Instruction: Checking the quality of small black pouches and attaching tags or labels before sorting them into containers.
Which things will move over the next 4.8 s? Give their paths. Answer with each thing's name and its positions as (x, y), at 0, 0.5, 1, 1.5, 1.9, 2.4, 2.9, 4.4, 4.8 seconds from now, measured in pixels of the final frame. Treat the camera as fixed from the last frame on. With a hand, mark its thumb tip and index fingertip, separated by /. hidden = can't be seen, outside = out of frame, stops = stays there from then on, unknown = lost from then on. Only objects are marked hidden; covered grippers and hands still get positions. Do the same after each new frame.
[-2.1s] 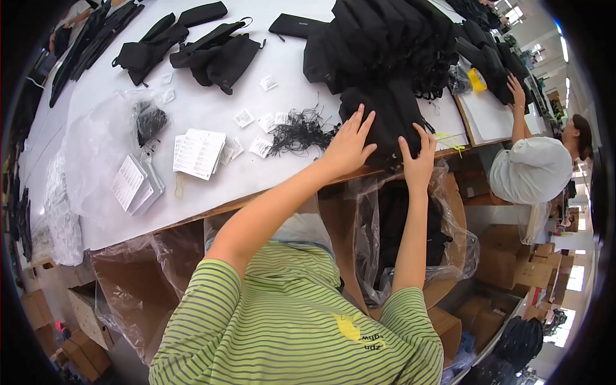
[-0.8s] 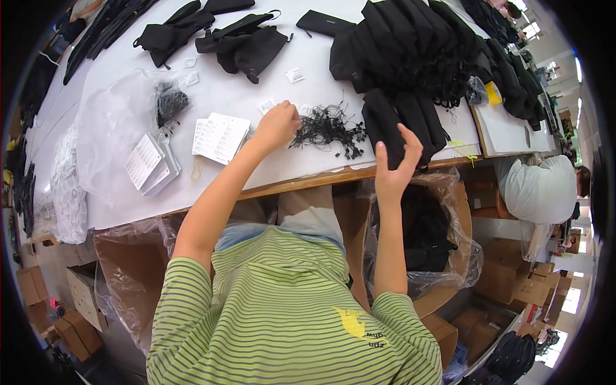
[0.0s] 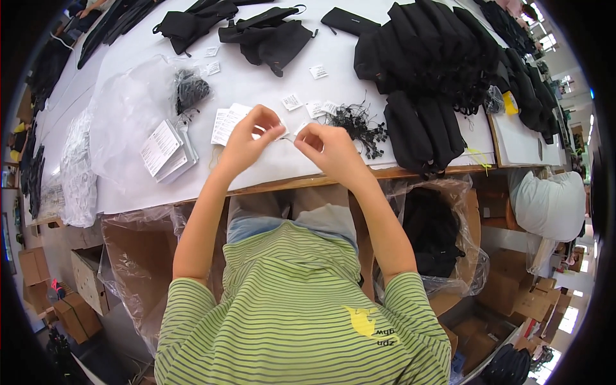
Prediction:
black hang tag with white leaflet: (238, 125) (238, 125) (261, 131) (284, 164) (285, 183) (302, 170) (325, 188) (318, 167) (320, 170)
thin black tag string: (289, 138) (343, 68) (321, 108) (313, 153) (307, 161) (311, 153) (344, 170) (325, 172) (333, 168)
left hand: (282, 131)/(274, 122) (232, 129)/(213, 115) (279, 142)/(257, 117) (293, 161)/(288, 158) (284, 162)/(290, 165) (310, 149)/(310, 153) (331, 184)/(333, 170) (302, 107)/(300, 106) (288, 72)/(278, 71)
right hand: (299, 143)/(302, 142) (349, 67)/(348, 68) (325, 117)/(326, 116) (309, 155)/(315, 151) (308, 162)/(312, 159) (308, 161)/(309, 166) (362, 143)/(358, 152) (327, 176)/(322, 177) (334, 175)/(328, 177)

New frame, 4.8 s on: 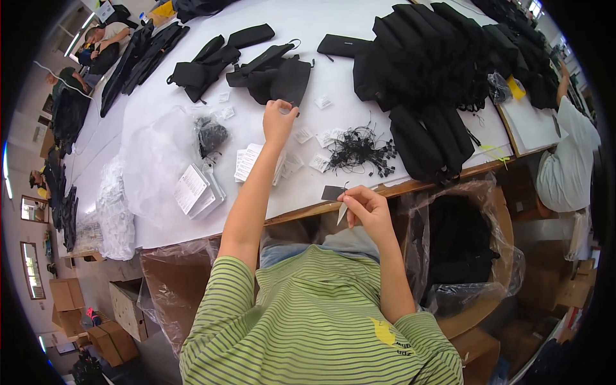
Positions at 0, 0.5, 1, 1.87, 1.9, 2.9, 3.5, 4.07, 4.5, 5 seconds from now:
black zip pouch: (291, 82) (315, 129) (315, 150) (314, 160) stops
black hang tag with white leaflet: (334, 194) (330, 185) (338, 185) (338, 197) (338, 198) hidden (339, 209) (320, 209) (320, 212) (333, 201)
clear bag of black tag strings: (498, 88) (498, 88) (498, 88) (498, 88) (498, 88) (498, 88) (498, 88) (498, 88) (499, 91) (511, 107)
thin black tag string: (345, 192) (335, 187) (324, 187) (324, 190) (324, 190) (329, 198) (332, 186) hidden hidden hidden
left hand: (296, 107)/(288, 107) (320, 157)/(313, 158) (317, 188)/(320, 180) (305, 189)/(306, 187) (310, 192)/(310, 189) (325, 202)/(323, 200) (321, 190)/(321, 187) (301, 184)/(301, 184) (301, 184)/(300, 187) (313, 176)/(311, 180)
right hand: (346, 198)/(341, 200) (337, 189)/(332, 190) (332, 194)/(332, 189) (346, 192)/(351, 188) (347, 193)/(351, 189) (334, 196)/(336, 198) (349, 187)/(350, 178) (494, 107)/(491, 111) (494, 103)/(491, 104) (526, 123)/(523, 124)

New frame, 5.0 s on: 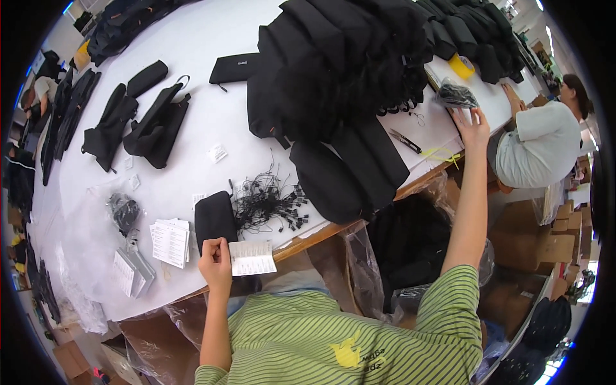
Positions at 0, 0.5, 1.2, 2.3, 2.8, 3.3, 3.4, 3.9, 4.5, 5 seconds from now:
black zip pouch: (216, 219) (216, 219) (216, 219) (216, 219) (229, 229) (225, 250) (231, 248) (243, 249) (248, 259) (247, 306)
black hang tag with white leaflet: (251, 259) (248, 262) (239, 264) (256, 247) (298, 263) (360, 229) (360, 233) (356, 246) (347, 213) (264, 300)
clear bag of black tag strings: (455, 95) (407, 135) (158, 243) (82, 206) stops
left hand: (223, 240)/(223, 243) (228, 241)/(210, 226) (136, 271)/(131, 252) (194, 281)/(198, 276) (230, 236)/(252, 228) (215, 265)/(214, 262) (220, 263)/(216, 260) (234, 262)/(231, 257) (237, 267)/(234, 263) (247, 320)/(248, 311)
right hand: (477, 108)/(473, 109) (484, 131)/(478, 123) (261, 259)/(252, 256) (263, 254)/(261, 239) (297, 263)/(296, 250) (376, 226)/(362, 226) (375, 227)/(356, 230) (376, 233)/(363, 232) (364, 207)/(354, 214) (260, 296)/(270, 289)

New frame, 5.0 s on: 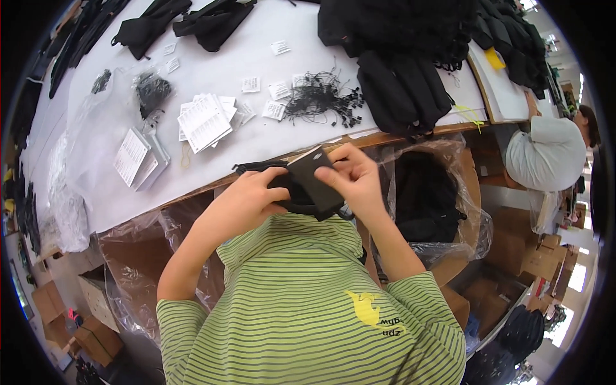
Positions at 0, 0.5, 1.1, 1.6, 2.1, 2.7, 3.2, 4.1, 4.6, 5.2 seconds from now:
black zip pouch: (289, 190) (284, 210) (284, 207) (285, 214) (283, 203) (292, 166) (297, 150) (297, 178) (248, 146) (272, 148)
black hang tag with white leaflet: (316, 179) (293, 196) (297, 188) hidden hidden hidden hidden hidden hidden hidden
left hand: (281, 212)/(285, 200) (278, 217)/(278, 206) (280, 225)/(279, 211) (279, 211)/(277, 199) (269, 112)/(270, 101) (271, 112)/(267, 100) (289, 137)/(290, 120) (299, 169)/(297, 157) (238, 137)/(246, 131) (216, 141)/(209, 119)
right hand: (315, 170)/(326, 166) (294, 178)/(310, 184) (309, 180)/(315, 180) (303, 219)/(305, 210) (316, 218)/(311, 206) (328, 188)/(325, 178) (327, 172)/(324, 157) (333, 121)/(335, 111) (291, 197)/(295, 194) (303, 197)/(285, 158)

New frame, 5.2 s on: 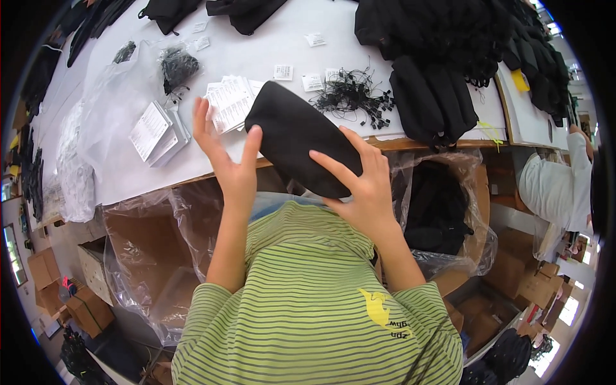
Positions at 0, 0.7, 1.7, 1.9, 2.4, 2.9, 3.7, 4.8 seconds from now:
black zip pouch: (303, 140) (308, 165) (477, 93) (479, 106) stops
black hang tag with white leaflet: (231, 103) (231, 103) (231, 103) (235, 100) (217, 88) (224, 124) (270, 155) (275, 148)
thin black tag string: hidden hidden hidden hidden hidden hidden (364, 71) (336, 54)
left hand: (249, 125)/(241, 102) (284, 167)/(285, 126) (225, 110)/(206, 91) (228, 105)/(208, 86) (215, 94)/(200, 84) (231, 124)/(231, 104) (274, 151)/(266, 123) (285, 134)/(277, 115)
right hand: (328, 193)/(318, 152) (367, 158)/(348, 143) (475, 124)/(481, 110) (485, 129)/(492, 115) (386, 68)/(387, 66) (370, 58)/(375, 57) (363, 67)/(373, 62) (337, 49)/(336, 52)

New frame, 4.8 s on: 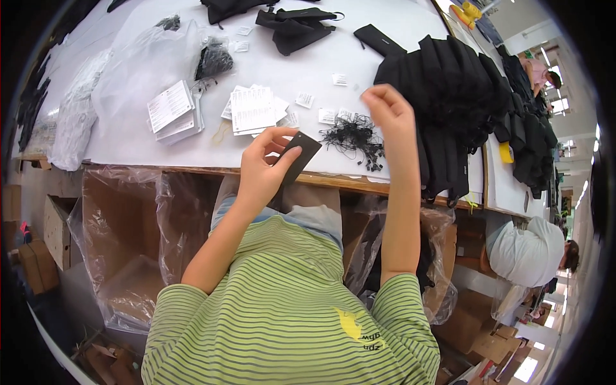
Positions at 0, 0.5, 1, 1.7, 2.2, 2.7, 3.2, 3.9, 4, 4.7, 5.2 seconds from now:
black zip pouch with white logo: (294, 16) (294, 16) (294, 16) (299, 17) (345, 88) (348, 101) (345, 115) (351, 117) stops
black zip pouch with white logo: (298, 37) (298, 37) (298, 37) (311, 33) (335, 58) (328, 69) stops
black hang tag with white leaflet: (296, 158) (299, 161) (296, 180) (323, 209) (325, 225) (336, 206) (338, 197) (341, 182) (338, 185) (331, 191) (329, 191)
thin black tag string: (363, 98) (307, 143) (309, 152) (341, 189) (338, 201) (349, 192) (332, 160) (344, 164) (342, 166) (332, 176) (335, 166)
left hand: (299, 151)/(297, 133) (301, 156)/(300, 138) (302, 151)/(305, 149) (297, 51)/(299, 22) (303, 85)/(328, 73) (352, 142)/(365, 140) (323, 164)/(326, 158) (327, 157)/(328, 126) (329, 160)/(330, 129) (329, 180)/(334, 149) (326, 186)/(323, 178)
right hand: (365, 95)/(363, 96) (308, 145)/(314, 144) (314, 153)/(311, 160) (345, 186)/(342, 194) (341, 194)/(338, 203) (353, 192)/(348, 196) (335, 165)/(336, 160) (357, 167)/(356, 169) (356, 167)/(354, 170) (337, 175)/(336, 178) (333, 160)/(337, 164)

